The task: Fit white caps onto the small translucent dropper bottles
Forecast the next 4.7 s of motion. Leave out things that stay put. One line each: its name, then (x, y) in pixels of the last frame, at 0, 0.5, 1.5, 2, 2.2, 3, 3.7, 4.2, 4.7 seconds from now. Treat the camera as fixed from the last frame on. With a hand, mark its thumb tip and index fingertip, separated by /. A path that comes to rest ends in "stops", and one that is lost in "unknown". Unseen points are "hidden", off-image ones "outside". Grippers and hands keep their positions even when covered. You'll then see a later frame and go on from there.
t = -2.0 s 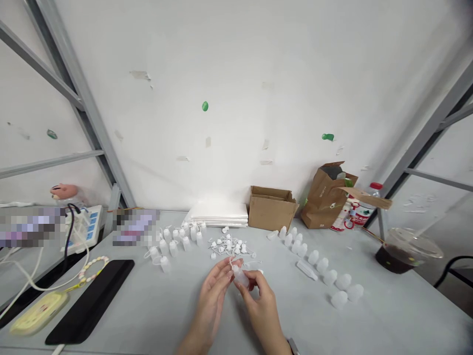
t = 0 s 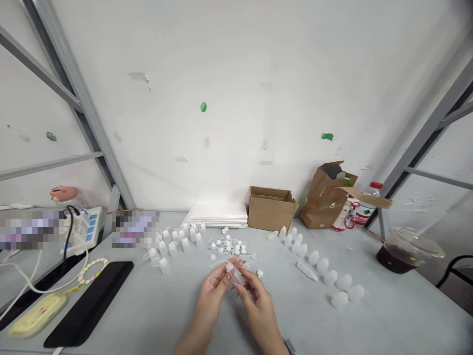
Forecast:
left hand: (233, 269)/(237, 257) (232, 273)/(238, 255) (230, 273)/(242, 262) (227, 274)/(238, 264) (228, 273)/(238, 265) (230, 275)/(240, 266) (231, 275)/(240, 270) (236, 275)/(237, 271) (237, 276)/(235, 266)
right hand: (237, 284)/(236, 271) (238, 285)/(238, 288) (235, 285)/(237, 291) (235, 285)/(235, 290) (236, 288)/(235, 292) (237, 284)/(238, 290) (237, 285)/(234, 297) (233, 286)/(234, 284) (235, 288)/(234, 281)

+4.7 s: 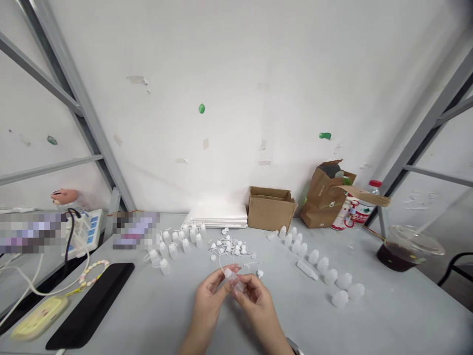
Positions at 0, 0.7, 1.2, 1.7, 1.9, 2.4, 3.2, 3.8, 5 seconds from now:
left hand: (236, 276)/(235, 266) (233, 276)/(239, 264) (231, 274)/(239, 264) (227, 269)/(235, 260) (229, 269)/(236, 259) (228, 275)/(237, 261) (227, 278)/(238, 269) (228, 276)/(239, 267) (233, 273)/(240, 270)
right hand: (235, 288)/(234, 281) (238, 285)/(238, 280) (240, 285)/(238, 286) (238, 286)/(233, 278) (236, 286)/(236, 276) (236, 288)/(236, 289) (233, 291)/(236, 291) (235, 287)/(235, 291) (232, 295)/(226, 282)

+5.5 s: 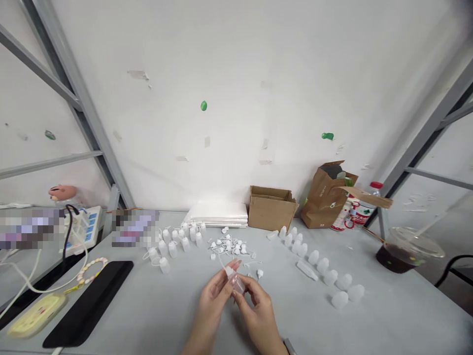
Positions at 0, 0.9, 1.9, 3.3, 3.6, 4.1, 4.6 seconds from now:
left hand: (235, 276)/(237, 263) (231, 272)/(235, 262) (230, 274)/(238, 266) (228, 271)/(236, 272) (233, 274)/(241, 271) (230, 269)/(236, 272) (233, 275)/(242, 276)
right hand: (234, 290)/(231, 279) (231, 290)/(229, 282) (234, 288)/(233, 286) (229, 294)/(226, 289) (231, 294)/(227, 291) (230, 293)/(226, 298) (232, 291)/(226, 298)

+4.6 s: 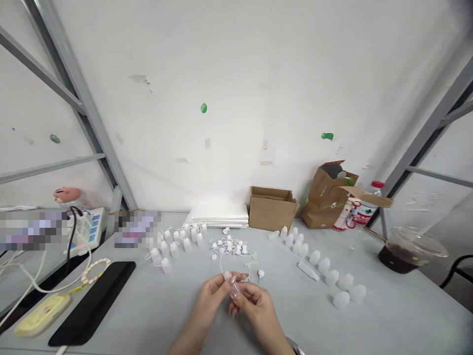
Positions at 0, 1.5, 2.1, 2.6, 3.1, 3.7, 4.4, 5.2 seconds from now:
left hand: (234, 275)/(243, 276) (231, 275)/(237, 259) (225, 276)/(238, 263) (228, 274)/(237, 272) (231, 277)/(237, 273) (236, 275)/(234, 259) (234, 280)/(236, 264) (225, 277)/(235, 268)
right hand: (233, 291)/(227, 298) (237, 284)/(227, 284) (238, 285)/(227, 286) (237, 284)/(227, 289) (235, 288)/(226, 290) (232, 291)/(230, 286) (232, 291)/(228, 281) (233, 293)/(232, 291)

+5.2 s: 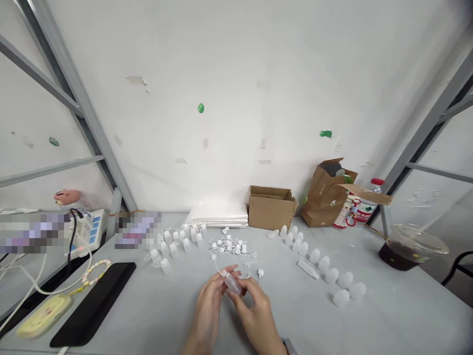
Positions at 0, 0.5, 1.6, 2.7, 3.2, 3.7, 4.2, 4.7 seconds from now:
left hand: (224, 277)/(234, 268) (223, 278)/(233, 270) (220, 276)/(232, 269) (222, 281)/(227, 278) (223, 271)/(232, 263) (217, 264)/(225, 262) (226, 268)/(234, 270) (225, 270)/(231, 269)

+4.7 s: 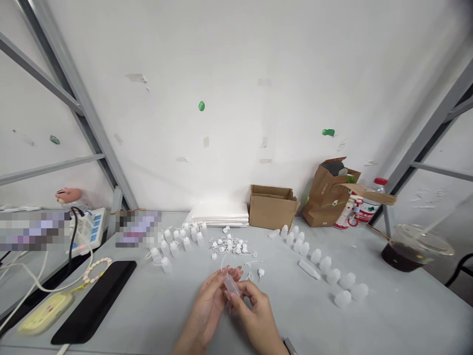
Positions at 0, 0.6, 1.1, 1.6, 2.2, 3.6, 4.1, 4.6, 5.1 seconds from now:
translucent dropper bottle with tethered nozzle cap: (231, 286) (232, 280) (228, 273) (234, 280) (238, 279) stops
right hand: (229, 290)/(226, 292) (231, 293)/(230, 281) (243, 275)/(238, 279) (234, 288)/(233, 283) (237, 286)/(239, 287) (237, 283)/(237, 285) stops

